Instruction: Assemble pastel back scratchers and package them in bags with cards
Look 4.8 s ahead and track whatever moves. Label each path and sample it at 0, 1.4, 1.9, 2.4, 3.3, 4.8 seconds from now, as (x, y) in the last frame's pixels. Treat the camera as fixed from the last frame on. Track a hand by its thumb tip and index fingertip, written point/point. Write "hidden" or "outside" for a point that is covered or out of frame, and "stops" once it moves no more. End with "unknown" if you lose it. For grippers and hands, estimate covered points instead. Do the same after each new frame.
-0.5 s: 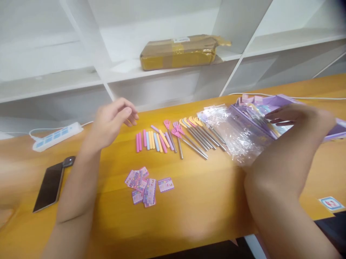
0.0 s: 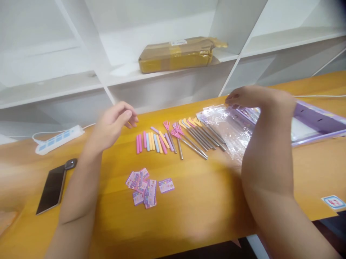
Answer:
pink-claw metal back scratcher: (193, 143) (192, 142) (198, 124) (238, 68) hidden hidden
pink handle sleeve: (137, 145) (137, 145) (120, 137) (133, 124) (122, 127) (119, 126)
left hand: (132, 111)/(135, 117) (139, 142)/(130, 147) (129, 133)/(121, 142) (141, 126)/(141, 129) (139, 126)/(140, 130) (140, 125)/(142, 127)
right hand: (231, 103)/(229, 105) (183, 136)/(187, 135) (192, 115)/(200, 116) (240, 44)/(235, 63) (220, 50)/(211, 81) (208, 80)/(189, 113)

